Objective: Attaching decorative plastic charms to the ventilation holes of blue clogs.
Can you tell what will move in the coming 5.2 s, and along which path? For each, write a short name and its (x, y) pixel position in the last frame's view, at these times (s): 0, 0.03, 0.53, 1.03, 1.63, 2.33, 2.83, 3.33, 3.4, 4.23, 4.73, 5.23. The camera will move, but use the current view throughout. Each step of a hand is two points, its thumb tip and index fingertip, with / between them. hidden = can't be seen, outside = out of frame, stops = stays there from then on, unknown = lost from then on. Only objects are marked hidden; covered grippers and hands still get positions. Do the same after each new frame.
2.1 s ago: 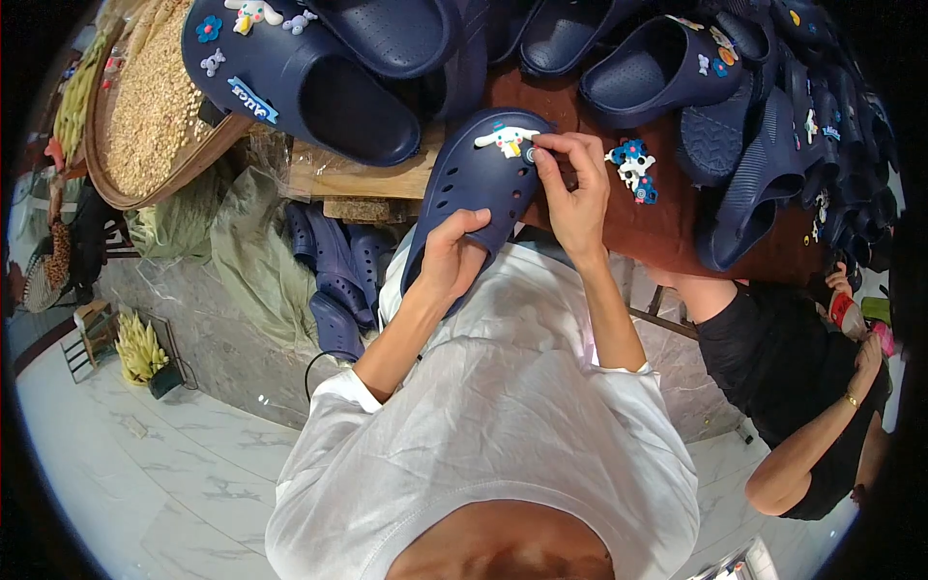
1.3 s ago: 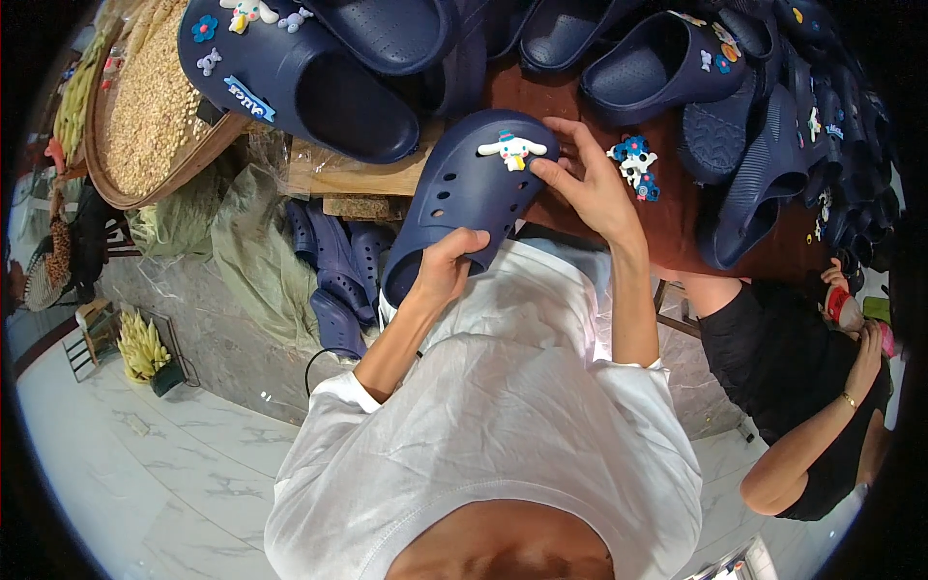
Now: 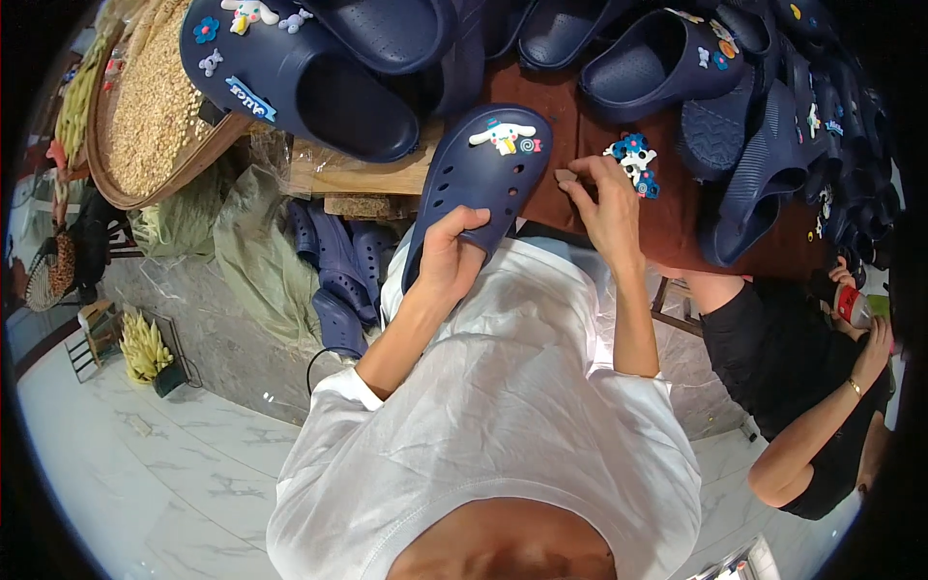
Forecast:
lollipop charm with pink bow: (531, 145) (530, 145) (539, 150) (548, 165) (547, 168) (547, 165) (539, 153) (518, 156) (513, 152) (531, 137) (533, 137) (540, 140)
brown half-round charm: (564, 177) (564, 177) (529, 180) (534, 188) (529, 191) (532, 188) (525, 179) (506, 181) (503, 178) (523, 162) (525, 162) (531, 165)
left hand: (481, 211)/(489, 181) (481, 211)/(490, 182) (494, 224)/(493, 203) (506, 243)/(502, 233) (494, 252)/(496, 227) (493, 245)/(501, 212) (482, 228)/(493, 189) (472, 227)/(475, 202) (472, 224)/(473, 200) (483, 183)/(484, 170) (491, 188)/(490, 174) (505, 207)/(498, 185)
right hand: (573, 180)/(580, 168) (573, 181)/(579, 170) (541, 181)/(541, 174) (543, 183)/(549, 180) (532, 189)/(556, 176) (527, 192)/(543, 141) (537, 180)/(553, 131) (552, 177)/(562, 148) (582, 176)/(591, 150) (588, 169)/(600, 149) (579, 165)/(590, 151) (543, 191)/(536, 184)

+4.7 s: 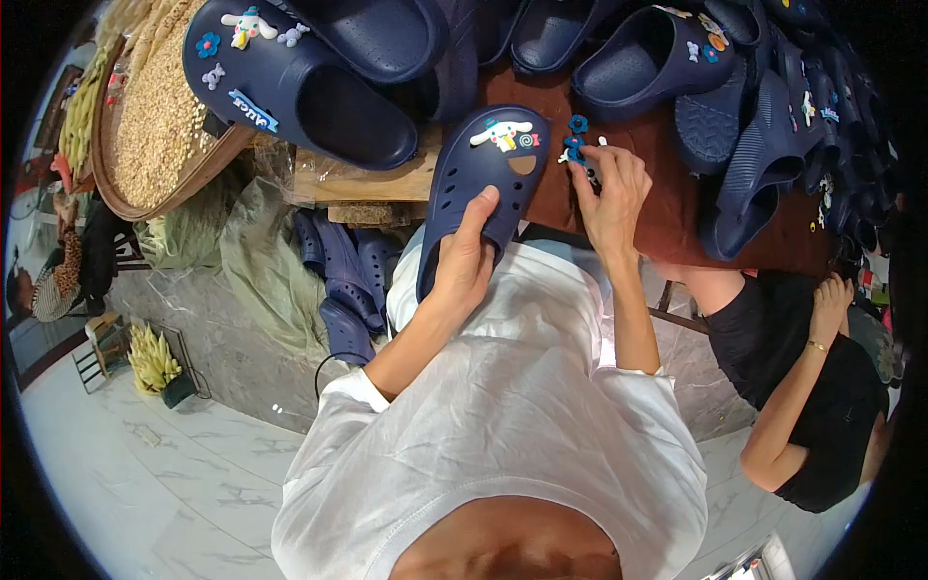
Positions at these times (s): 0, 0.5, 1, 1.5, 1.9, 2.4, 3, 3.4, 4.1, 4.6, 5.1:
navy blue clog: (481, 186) (482, 188) (475, 188) (485, 193) (475, 205) (472, 203) (476, 190) stops
lollipop charm with pink bow: (529, 139) (536, 142) (546, 153) (537, 154) (560, 173) (545, 174) (511, 144) (517, 141) (527, 136) (522, 139) (513, 142)
brown half-round charm: (522, 164) (528, 167) (534, 177) (529, 181) (542, 196) (528, 196) (506, 169) (512, 167) (523, 162) (517, 166) (509, 168)
blue flower charm: hidden (529, 194) (527, 203) (525, 206) (533, 221) (522, 222) (504, 194) (510, 191) (521, 186) (517, 191) (509, 193)
small round swirl charm: hidden hidden hidden hidden hidden hidden (607, 180) (606, 182) (520, 205) (515, 212) (506, 216)
left hand: (489, 190)/(489, 178) (504, 208)/(497, 188) (513, 235)/(505, 212) (512, 231)/(505, 208) (524, 257)/(522, 258) (509, 258)/(503, 246) (487, 220)/(484, 196) unknown
right hand: (576, 166)/(587, 151) (540, 192)/(534, 185) (535, 201)/(538, 195) (534, 202)/(541, 190) (542, 199)/(559, 162) (526, 196)/(539, 147) (604, 188)/(611, 180) (605, 187)/(613, 179) (524, 217)/(528, 202) (520, 224)/(520, 212) (512, 235)/(506, 217)

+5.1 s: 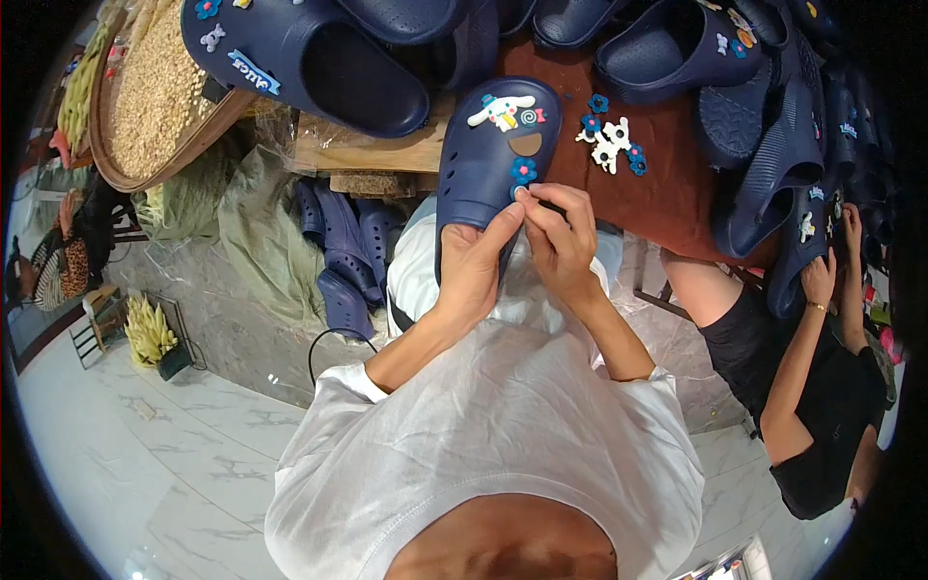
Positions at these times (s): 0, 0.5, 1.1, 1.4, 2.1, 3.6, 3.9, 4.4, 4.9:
navy blue clog: (493, 162) (493, 163) (493, 161) (495, 163) (488, 170) (489, 167) (472, 181) (466, 172) (468, 172)
lollipop charm with pink bow: (531, 116) (533, 125) (543, 129) (546, 132) (539, 127) (577, 154) hidden hidden hidden
brown half-round charm: (525, 144) (522, 152) (529, 156) (530, 157) (528, 153) (559, 172) hidden hidden hidden
blue flower charm: (523, 170) (516, 178) (520, 181) (521, 181) (521, 177) (546, 193) (545, 210) hidden hidden
small round swirl charm: (519, 193) (511, 202) (511, 201) (511, 200) (516, 199) (536, 211) hidden hidden hidden
blue flower charm: (638, 165) (638, 165) (638, 165) (638, 165) (638, 165) (629, 161) (541, 173) (523, 175) (509, 186)
left hand: (518, 211)/(510, 183) (506, 208)/(498, 178) (513, 205)/(502, 179) (516, 202)/(498, 175) (520, 207)/(507, 179) (472, 190)/(486, 158) (514, 217)/(507, 170) (527, 196)/(511, 161) (509, 194)/(494, 166)
right hand: (524, 213)/(519, 194) (519, 212)/(524, 201) (520, 214)/(524, 201) (529, 204)/(539, 187) (527, 189)/(537, 174) (641, 162)/(637, 154) (559, 169)/(551, 156) (535, 174)/(539, 164) (529, 191)/(524, 173)

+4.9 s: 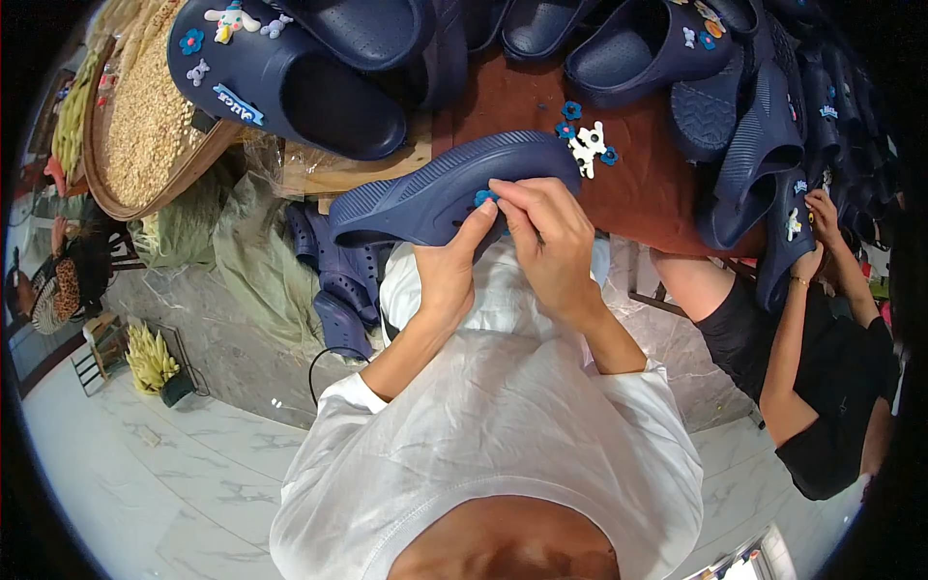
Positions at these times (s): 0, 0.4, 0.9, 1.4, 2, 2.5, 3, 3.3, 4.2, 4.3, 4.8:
navy blue clog: (447, 188) (447, 185) (452, 192) (450, 194) (445, 189) (451, 189) (461, 191) (462, 189) (488, 181) (503, 158) (594, 103)
lollipop charm with pink bow: hidden hidden hidden hidden hidden hidden hidden hidden (563, 196) (568, 173) (665, 93)
brown half-round charm: hidden hidden (521, 211) (520, 218) (523, 213) (527, 219) (531, 224) (534, 221) (539, 210) (546, 191) (643, 121)
blue flower charm: hidden hidden (506, 223) (505, 231) (507, 224) (510, 229) (513, 233) (516, 230) (521, 227) (529, 210) (626, 151)
small round swirl charm: hidden hidden hidden (493, 241) hidden hidden hidden hidden (508, 243) (517, 228) (614, 179)
blue flower charm: (484, 200) (486, 197) (557, 163) (605, 121) (586, 117) (586, 117) (586, 117) (586, 117) (586, 117) hidden hidden
white long-eared character charm: (590, 142) (590, 142) (590, 142) (590, 142) (569, 147) (474, 185) (471, 187) (475, 182) (460, 181) (453, 163) (530, 98)
left hand: (488, 207)/(472, 181) (492, 203)/(478, 176) (446, 192)/(446, 175) (444, 211)/(453, 193) (457, 204)/(461, 181) (476, 197)/(473, 176) (468, 191)/(461, 174) (469, 186)/(465, 173) (456, 185)/(457, 168) (448, 167)/(464, 149) (501, 98)/(549, 96)
right hand: (506, 203)/(499, 186) (507, 203)/(502, 187) (566, 175)/(573, 163) (608, 132)/(619, 128) (572, 168)/(585, 162) (501, 218)/(493, 198) (557, 208)/(553, 198) (563, 205)/(557, 195) (590, 211)/(590, 205) (584, 218)/(600, 205) (498, 225)/(530, 175)

